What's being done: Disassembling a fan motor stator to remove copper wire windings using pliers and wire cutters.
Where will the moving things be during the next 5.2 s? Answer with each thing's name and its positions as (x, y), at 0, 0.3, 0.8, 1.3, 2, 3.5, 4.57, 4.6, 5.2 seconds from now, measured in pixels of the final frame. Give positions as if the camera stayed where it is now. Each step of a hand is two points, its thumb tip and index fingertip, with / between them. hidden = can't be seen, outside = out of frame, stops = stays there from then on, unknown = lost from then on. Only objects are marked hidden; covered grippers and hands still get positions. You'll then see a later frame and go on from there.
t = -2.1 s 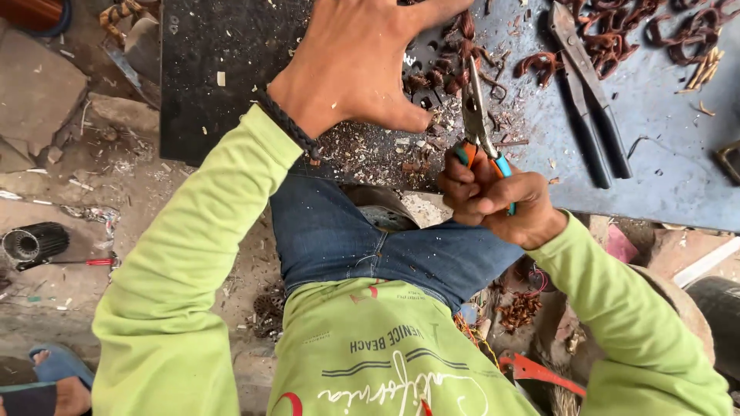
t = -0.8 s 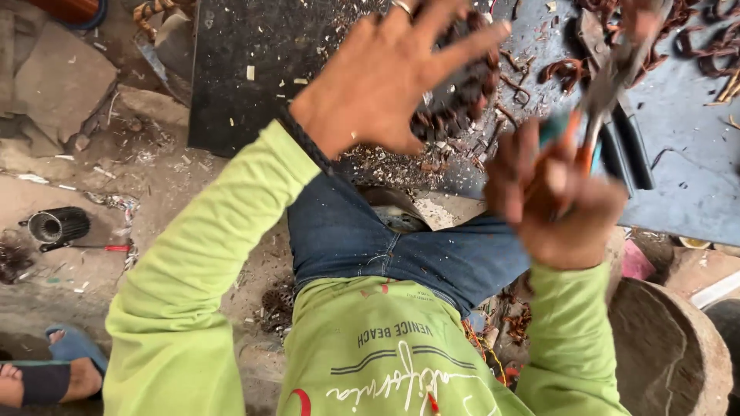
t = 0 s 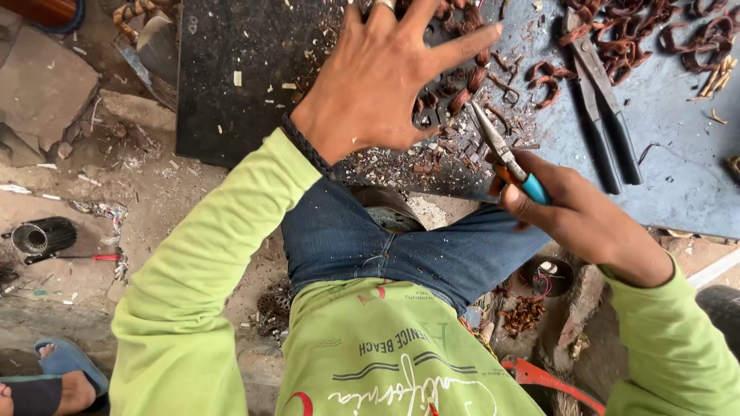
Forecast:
needle-nose pliers with teal and orange handles: (499, 150) (507, 154) (499, 153) (519, 112) (507, 125) (500, 156) (575, 108) (583, 99) (518, 157)
round fan motor stator with copper windings: (436, 65) (442, 71) (432, 68) (445, 47) (435, 66) (436, 71) (442, 77) (442, 72) (438, 64)
curved copper winding piece: (459, 101) (464, 115) (456, 111) hidden hidden (485, 79) (582, 52) (595, 40) hidden
left hand: (430, 126)/(495, 26) (408, 132)/(501, 43) (423, 136)/(488, 37) (420, 109)/outside (426, 129)/(491, 25) (417, 133)/(489, 34) (415, 140)/(503, 49) (416, 141)/(501, 45) (429, 143)/(494, 36)
right hand: (502, 196)/(502, 167) (505, 195)/(512, 188) (495, 221)/(501, 151) (545, 142)/(559, 123) (545, 150)/(534, 138) (461, 205)/(505, 145) (593, 150)/(552, 181) (596, 140)/(550, 165) (526, 210)/(508, 182)

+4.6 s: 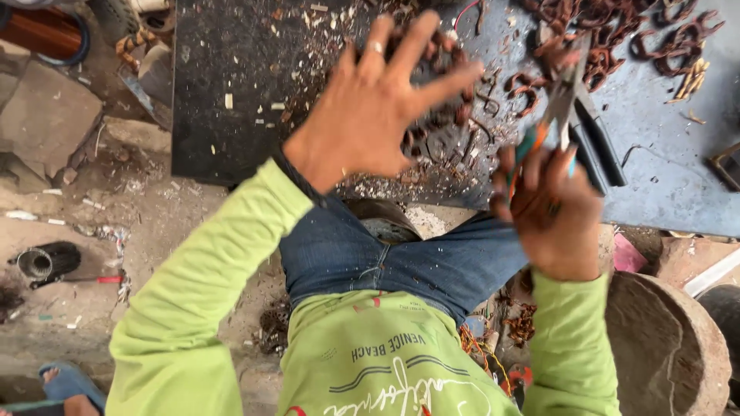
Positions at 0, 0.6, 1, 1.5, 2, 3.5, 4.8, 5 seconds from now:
needle-nose pliers with teal and orange handles: (557, 110) (500, 167) (496, 180) (495, 164) (511, 143) (521, 131) (481, 158) (494, 128)
round fan motor stator with copper windings: (422, 90) (417, 83) (417, 84) (422, 82) (438, 71) (415, 62) (410, 91) (413, 72)
left hand: (402, 156)/(474, 63) (415, 157)/(466, 55) (413, 160)/(467, 59) (415, 171)/(475, 61) (420, 147)/(482, 40) (389, 148)/(460, 34) (401, 158)/(459, 45) (402, 146)/(450, 31)
right hand: (572, 148)/(531, 173) (511, 217)/(493, 191) (503, 228)/(487, 212) (501, 202)/(514, 195) (530, 178)/(532, 157) (520, 171)/(502, 151) (484, 206)/(496, 194) (518, 157)/(523, 146)

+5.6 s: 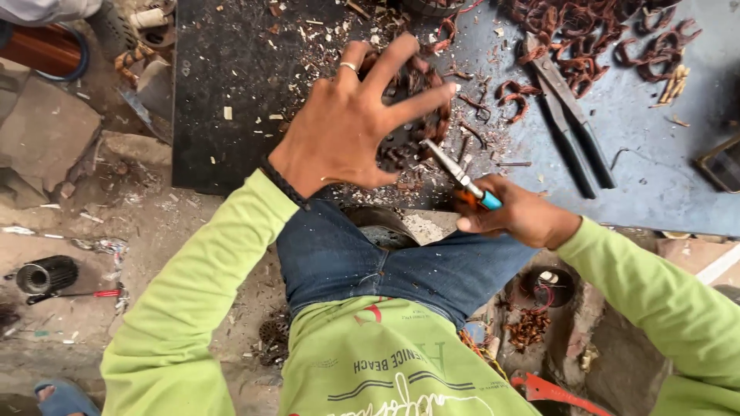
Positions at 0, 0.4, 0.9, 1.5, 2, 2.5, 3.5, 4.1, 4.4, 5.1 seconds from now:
needle-nose pliers with teal and orange handles: (461, 177) (490, 119) (534, 100) (477, 170) (480, 167) (482, 164) (478, 152) (479, 132) (458, 157) (475, 151)
round fan motor stator with copper windings: (401, 109) (415, 66) (391, 72) (393, 95) (392, 98) (391, 98) (400, 97) (396, 94) (395, 92) (402, 93)
curved copper winding piece: (428, 146) (475, 77) (525, 79) (600, 80) stops
curved copper winding piece: hidden hidden hidden (421, 119) (421, 119) (421, 119) (437, 123) (433, 107) (436, 95) (446, 106)
left hand: (390, 165)/(448, 83) (414, 127)/(449, 16) (374, 159)/(435, 52) (374, 153)/(436, 65) (378, 161)/(446, 78) (370, 157)/(438, 77) (388, 158)/(446, 74) (388, 153)/(439, 62) (384, 158)/(431, 67) (392, 153)/(444, 62)
right hand: (462, 225)/(463, 210) (502, 161)/(508, 142) (513, 150)/(490, 125) (471, 211)/(467, 189) (474, 209)/(480, 178) (488, 208)/(497, 167) (482, 182)/(511, 175) (517, 146)/(517, 118) (449, 201)/(452, 190) (488, 178)/(501, 153)

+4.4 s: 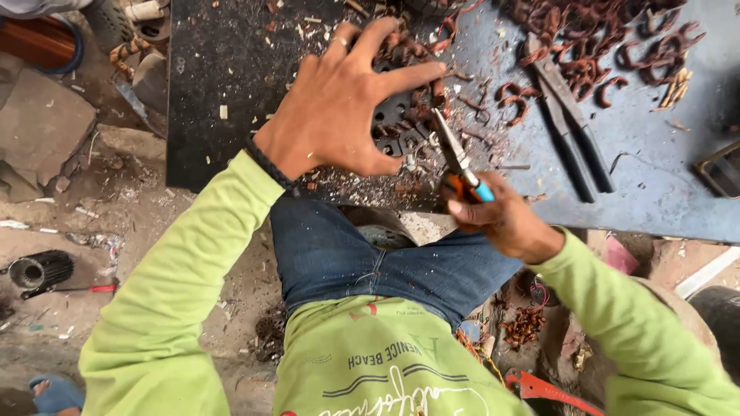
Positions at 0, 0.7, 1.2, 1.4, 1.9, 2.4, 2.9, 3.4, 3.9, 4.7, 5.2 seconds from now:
needle-nose pliers with teal and orange handles: (459, 161) (477, 155) (516, 113) (491, 148) (470, 179) (473, 170) (493, 157) (491, 128) (496, 182) (539, 119) (470, 172)
round fan motor stator with copper windings: (397, 96) (404, 96) (389, 71) (376, 69) (399, 94) (406, 101) (414, 87) (421, 71) (411, 98) (398, 83) (399, 83)
curved copper winding piece: (438, 98) (449, 110) (528, 58) hidden hidden hidden hidden hidden hidden hidden hidden
curved copper winding piece: hidden hidden hidden hidden (426, 131) (433, 137) (448, 127) (455, 106) (490, 146) hidden hidden
left hand: (385, 162)/(434, 70) (392, 157)/(447, 66) (359, 150)/(434, 38) (375, 155)/(419, 35) (394, 164)/(447, 68) (397, 162)/(454, 73) (409, 143)/(456, 51) (408, 128)/(454, 34) (380, 127)/(453, 76) (389, 146)/(443, 60) (388, 149)/(451, 60)
right hand: (450, 205)/(452, 194) (489, 183)/(503, 158) (489, 165)/(474, 135) (479, 190)/(465, 167) (471, 221)/(473, 183) (472, 204)/(473, 197) (504, 186)/(510, 177) (543, 144)/(541, 117) (472, 227)/(465, 230) (543, 170)/(528, 137) (494, 234)/(476, 198)

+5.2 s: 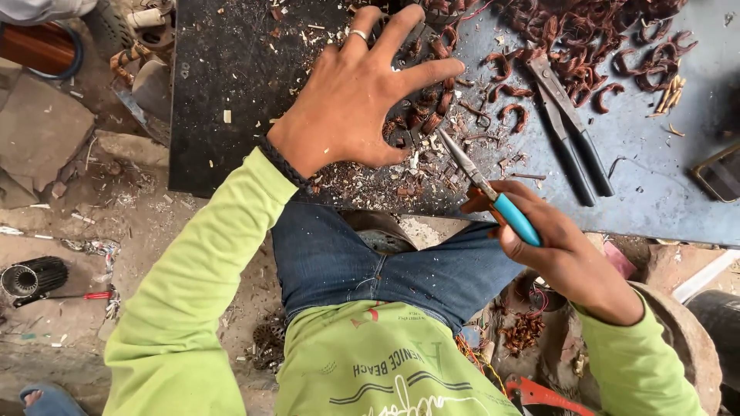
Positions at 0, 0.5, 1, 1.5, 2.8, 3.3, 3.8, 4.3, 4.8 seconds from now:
needle-nose pliers with teal and orange handles: (475, 176) (475, 155) (491, 113) (472, 166) (466, 152) (484, 146) (535, 112) (469, 172) (472, 165)
round fan motor stator with copper windings: (405, 88) (413, 82) (412, 59) (413, 92) (411, 81) (411, 86) (384, 78) (399, 85) (408, 85)
curved copper winding piece: (432, 122) (441, 124) (449, 88) (442, 127) (451, 105) (465, 108) hidden hidden hidden
left hand: (393, 153)/(457, 65) (400, 150)/(469, 65) (412, 131)/(455, 26) (406, 156)/(463, 68) (404, 140)/(449, 46) (407, 143)/(451, 50) (371, 154)/(436, 47) (388, 150)/(450, 53) (397, 147)/(459, 57)
right hand: (500, 237)/(481, 201) (488, 204)/(494, 189) (524, 143)/(530, 115) (481, 204)/(489, 184) (468, 193)/(468, 180) (488, 175)/(482, 187) (532, 154)/(508, 151) (478, 218)/(482, 196) (468, 195)/(489, 179)

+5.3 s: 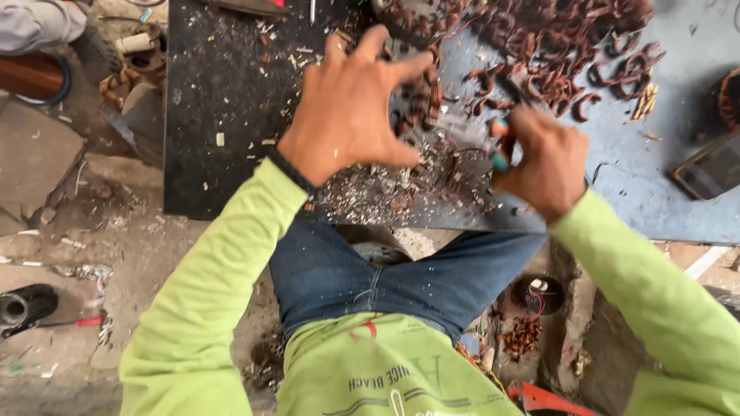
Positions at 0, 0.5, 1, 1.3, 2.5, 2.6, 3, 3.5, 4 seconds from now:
needle-nose pliers with teal and orange handles: (476, 134) (456, 191) (503, 109) (483, 131) (520, 116) (520, 115) (495, 133) (449, 169) (452, 155)
round fan motor stator with copper windings: (395, 90) (399, 122) (416, 91) (405, 98) (376, 87) stops
curved copper winding piece: (429, 142) (428, 149) (441, 113) (435, 119) hidden hidden hidden hidden hidden
left hand: (403, 153)/(426, 53) (396, 174)/(444, 104) (423, 151)/(437, 56) (414, 161)/(434, 62) (366, 157)/(413, 41) (366, 152)/(417, 42) (361, 147)/(414, 40) (363, 149)/(417, 42) (365, 148)/(417, 46)
right hand: (503, 160)/(512, 141) (464, 226)/(466, 223) (538, 98)/(547, 80) (531, 140)/(534, 112) (534, 146)/(504, 157) (543, 137)/(508, 152) (498, 183)/(479, 177) (460, 209)/(453, 208) (456, 184)/(463, 176)

